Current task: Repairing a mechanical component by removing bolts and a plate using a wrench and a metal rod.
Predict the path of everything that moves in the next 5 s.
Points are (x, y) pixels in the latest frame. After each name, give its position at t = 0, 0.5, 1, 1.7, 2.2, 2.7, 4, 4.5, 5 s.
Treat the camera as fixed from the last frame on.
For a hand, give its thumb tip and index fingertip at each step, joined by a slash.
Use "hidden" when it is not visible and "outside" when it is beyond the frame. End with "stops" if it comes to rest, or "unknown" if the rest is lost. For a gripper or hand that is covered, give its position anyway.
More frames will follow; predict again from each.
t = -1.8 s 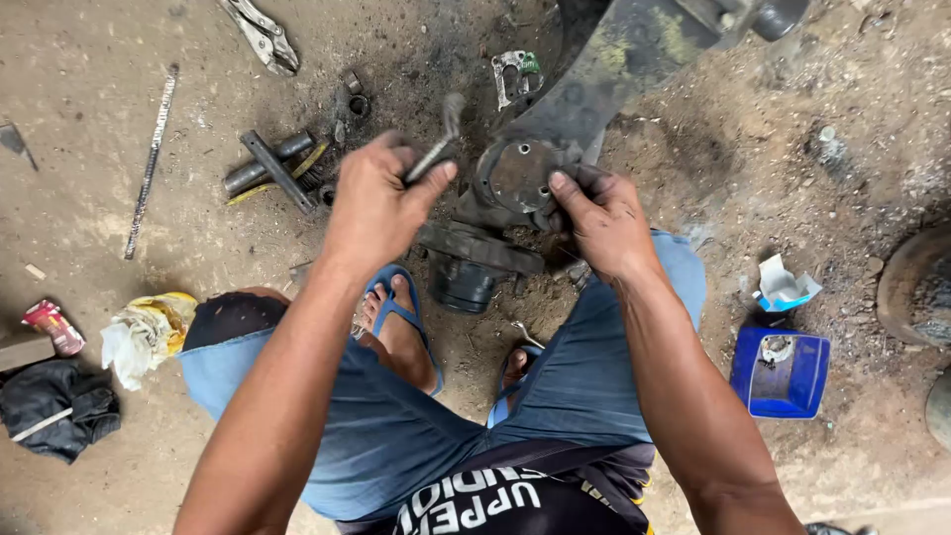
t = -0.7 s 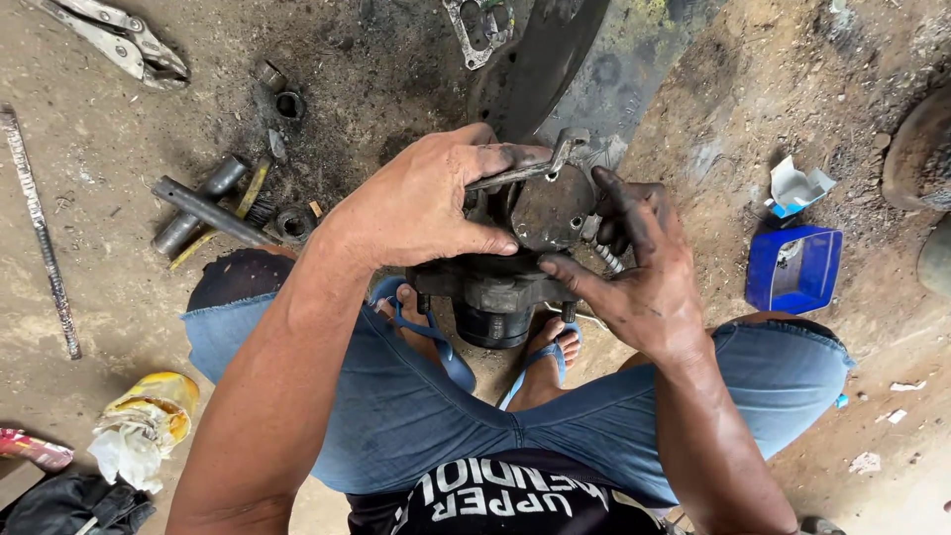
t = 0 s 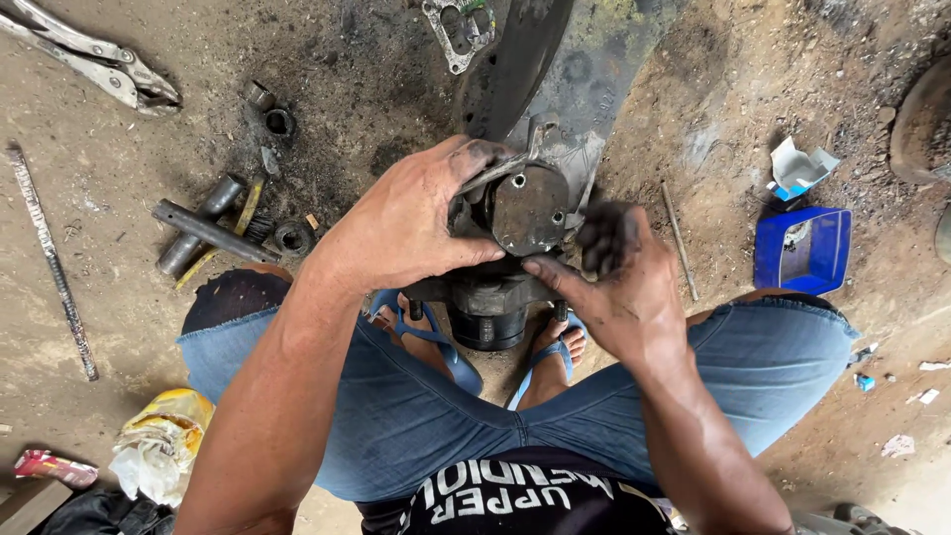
offset ring wrench: (487, 175) (430, 147) (461, 173) (429, 139) (417, 122) (416, 125) (415, 123) (417, 125) (474, 193)
round metal cover plate: (530, 210) (594, 241) (520, 210) (519, 214) (547, 215) (522, 205) (549, 214) (607, 210) (545, 198)
left hand: (499, 256)/(509, 166) (473, 233)/(470, 175) (482, 251)/(485, 192) (466, 215)/(468, 128) (458, 194)/(459, 109) (458, 192)/(460, 113) (464, 191)/(463, 122) (463, 184)/(454, 137) (497, 214)/(495, 209)
right hand: (533, 263)/(590, 223) (633, 230)/(628, 212) (521, 274)/(561, 146) (547, 270)/(505, 167) (520, 272)/(582, 187) (499, 261)/(565, 169) (526, 262)/(586, 180) (581, 224)/(649, 195) (538, 225)/(587, 216)

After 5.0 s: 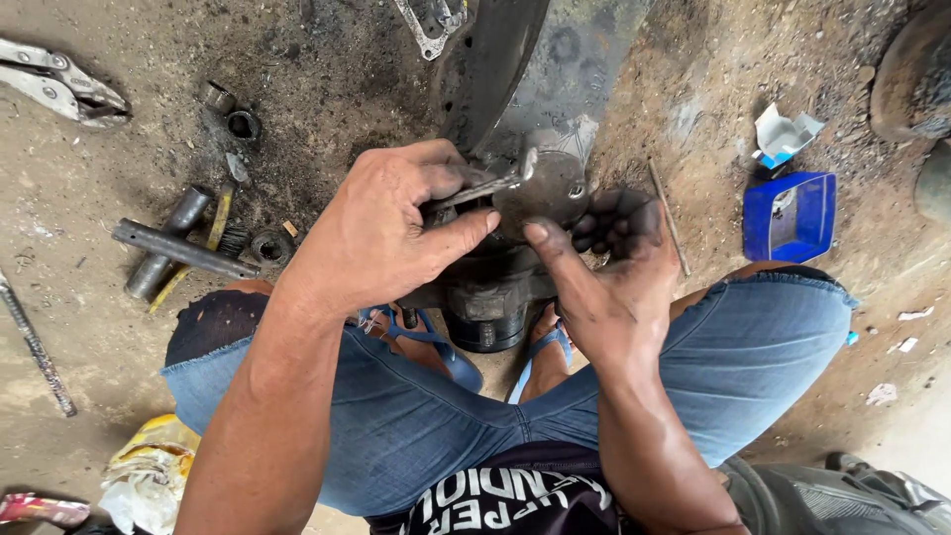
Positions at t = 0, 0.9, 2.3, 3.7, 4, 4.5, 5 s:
offset ring wrench: (468, 195) (486, 167) (491, 174) (396, 199) (401, 207) (436, 195) (473, 181)
round metal cover plate: (544, 193) (528, 191) (526, 195) (510, 198) stops
blue plastic tub: (789, 217) (789, 217) (789, 217) (748, 231) (721, 235) (701, 201) (701, 201)
left hand: (496, 216)/(492, 210) (525, 220)/(499, 154) (541, 254)/(490, 150) (441, 239)/(410, 168) (437, 240)/(411, 159) (507, 240)/(432, 166) (538, 252)/(488, 158)
right hand: (538, 222)/(589, 209) (543, 241)/(543, 249) (575, 252)/(579, 228) (723, 270)/(715, 274) (726, 252)/(726, 240) (697, 216)/(706, 202) (866, 152)/(887, 133)

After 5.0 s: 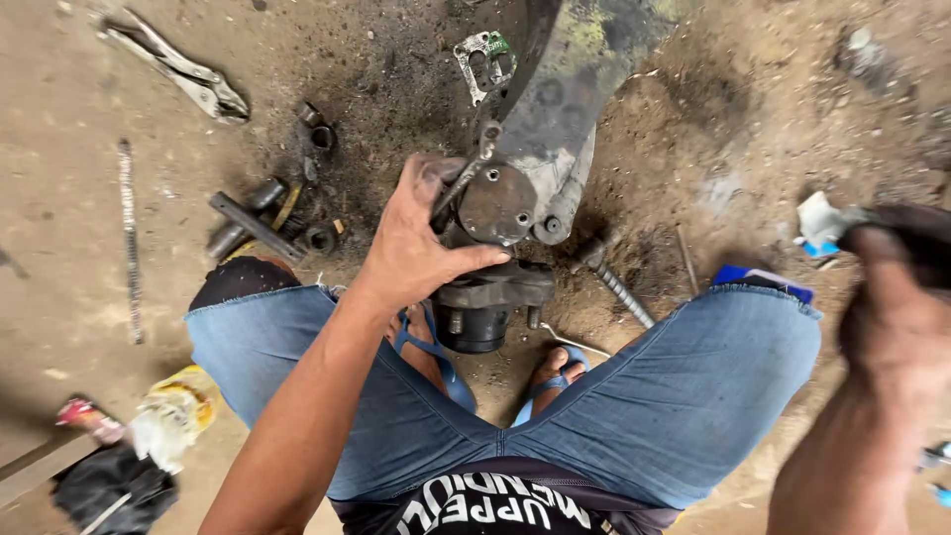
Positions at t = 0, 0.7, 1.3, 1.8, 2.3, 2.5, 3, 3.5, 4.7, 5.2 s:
offset ring wrench: (458, 184) (321, 135) (304, 120) (300, 115) (287, 116) (290, 110) (280, 110) (276, 107) (262, 110) (244, 94)
left hand: (506, 256)/(474, 168) (387, 189)/(344, 108) (367, 156)/(317, 76) (364, 140)/(303, 64) (338, 128)/(299, 65) (340, 121)/(305, 61) (315, 100)/(309, 83) (305, 98)/(310, 91) (274, 90)/(300, 95) (166, 78)/(261, 51)
right hand: (864, 228)/(885, 211) (485, 177)/(483, 165) (483, 173)/(500, 169) (475, 188)/(488, 174) (486, 194)/(513, 170) (487, 162)/(543, 185) (489, 188)/(526, 165) (481, 176)/(522, 189) (480, 171)/(530, 173) (500, 179)/(532, 170)

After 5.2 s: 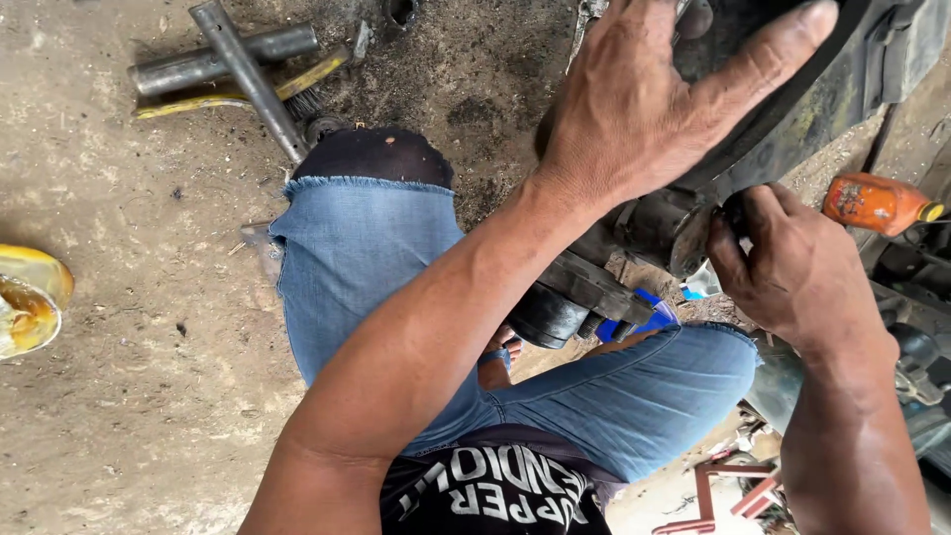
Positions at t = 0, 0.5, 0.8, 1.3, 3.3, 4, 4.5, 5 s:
offset ring wrench: (670, 31) outside outside outside hidden hidden outside (612, 86)
small dark bolt: hidden hidden hidden hidden hidden hidden (804, 337) (700, 266)
left hand: (808, 32)/(744, 7) outside outside outside unknown
right hand: (716, 223)/(750, 231) (714, 215)/(748, 241) (709, 214)/(739, 233) (701, 215)/(731, 233) (597, 325)/(596, 326) (639, 345)/(623, 348) (795, 353)/(802, 339) (714, 291)/(708, 269)

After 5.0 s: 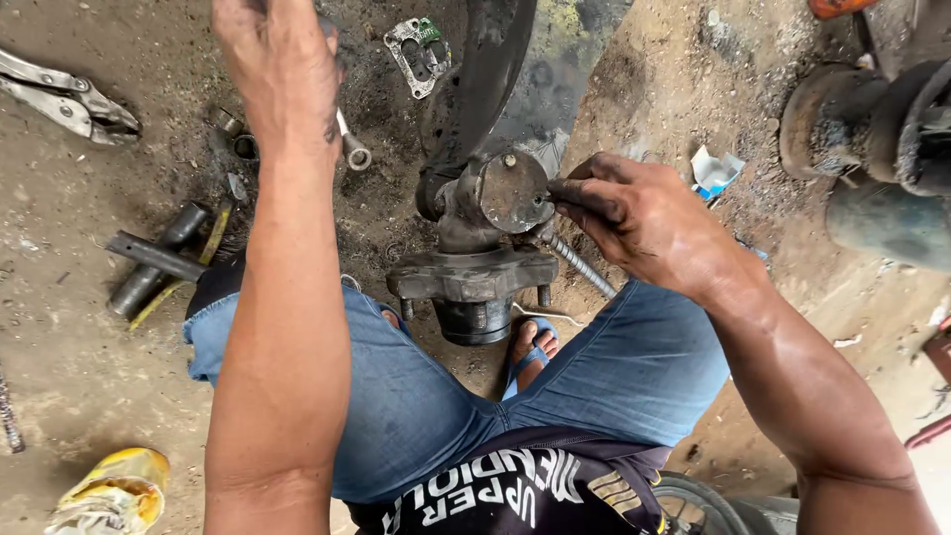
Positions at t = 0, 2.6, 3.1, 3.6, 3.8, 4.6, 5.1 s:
offset ring wrench: (340, 122) hidden hidden (354, 143) stops
right hand: (569, 209)/(552, 194) (525, 210)/(574, 219) (533, 217)/(573, 212) (530, 208)/(562, 213) (531, 204)/(565, 206) (531, 211)/(562, 210) (533, 211)/(558, 212)

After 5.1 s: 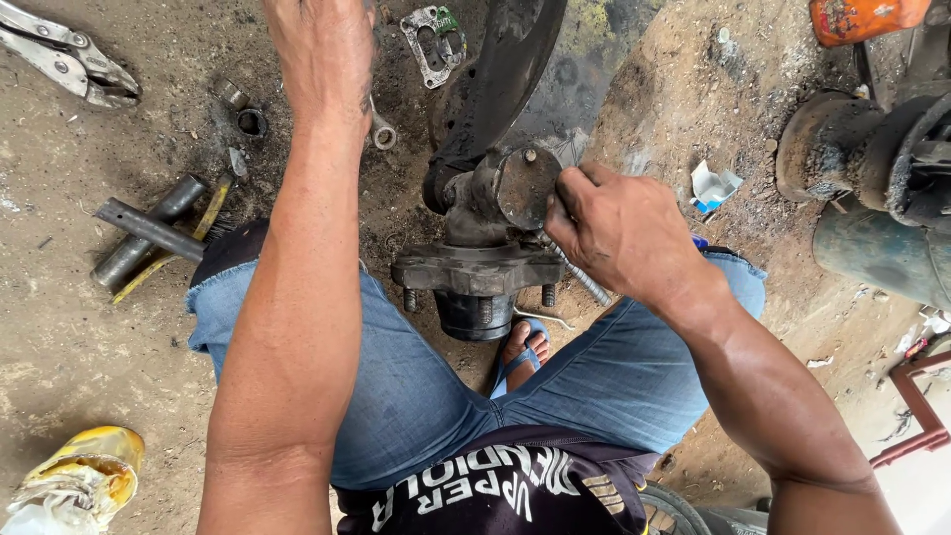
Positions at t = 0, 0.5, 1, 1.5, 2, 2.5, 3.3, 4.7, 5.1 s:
offset ring wrench: (377, 120) (375, 122) (374, 122) (369, 69) (359, 9) outside (556, 89) (631, 259) (578, 313)
left hand: outside outside outside outside outside outside (552, 4)/outside (511, 198)/(474, 169) (519, 199)/(480, 170)
right hand: (549, 206)/(573, 210) (544, 205)/(579, 222) (545, 204)/(578, 208) (545, 215)/(576, 207) (552, 203)/(582, 202) (547, 205)/(583, 202) (627, 151)/(643, 156) (625, 257)/(610, 264) (597, 264)/(559, 254)

